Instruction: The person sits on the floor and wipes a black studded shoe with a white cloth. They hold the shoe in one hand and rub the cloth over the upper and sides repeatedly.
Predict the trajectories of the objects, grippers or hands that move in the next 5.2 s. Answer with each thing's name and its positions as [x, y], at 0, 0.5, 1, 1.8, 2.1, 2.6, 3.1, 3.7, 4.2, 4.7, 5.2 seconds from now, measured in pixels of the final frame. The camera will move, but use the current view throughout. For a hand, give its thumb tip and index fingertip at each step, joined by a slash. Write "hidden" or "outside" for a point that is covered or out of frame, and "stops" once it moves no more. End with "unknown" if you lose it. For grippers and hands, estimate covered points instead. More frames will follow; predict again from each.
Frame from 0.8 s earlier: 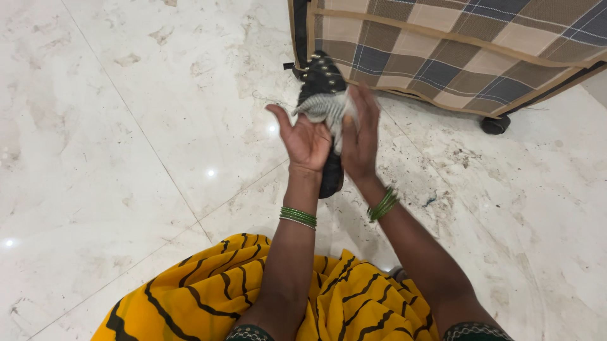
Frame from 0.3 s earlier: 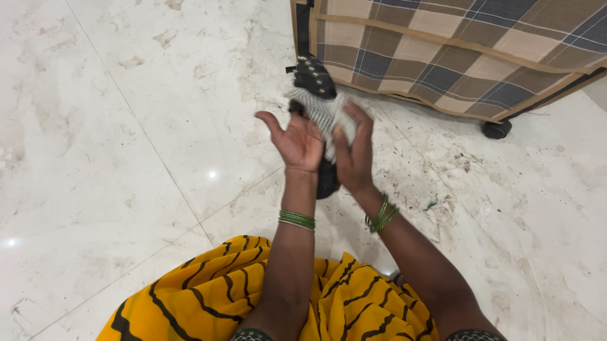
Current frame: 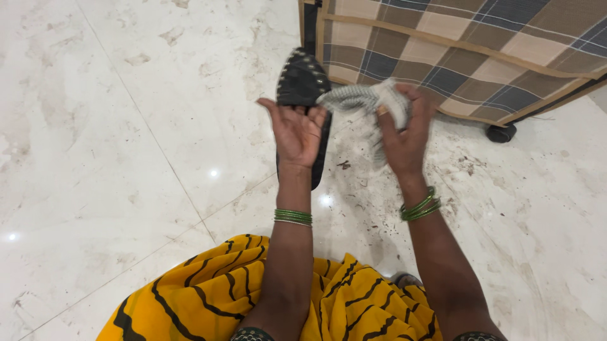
black studded shoe: [303, 116] [322, 121] [329, 126] [340, 137] [353, 132] [344, 135] [346, 142] [345, 139] [342, 132] [297, 113] [324, 117]
white striped cloth: [374, 112] [374, 90] [436, 82] [383, 83] [422, 84] [383, 99] [393, 113] [397, 107] [397, 87] [323, 172] [418, 154]
left hand: [258, 99]/[299, 79] [326, 103]/[346, 91] [342, 107]/[342, 98] [335, 118]/[372, 111] [328, 112]/[375, 112] [341, 119]/[377, 115] [365, 121]/[374, 140] [341, 119]/[393, 118] [315, 112]/[371, 99] [257, 102]/[277, 88] [326, 115]/[322, 103]
right hand: [381, 113]/[395, 91] [358, 112]/[386, 71] [444, 72]/[468, 72] [359, 107]/[354, 93] [443, 62]/[433, 64] [367, 101]/[371, 86] [376, 96]/[377, 97] [390, 91]/[385, 89] [408, 83]/[407, 67] [326, 185]/[323, 165] [419, 130]/[411, 120]

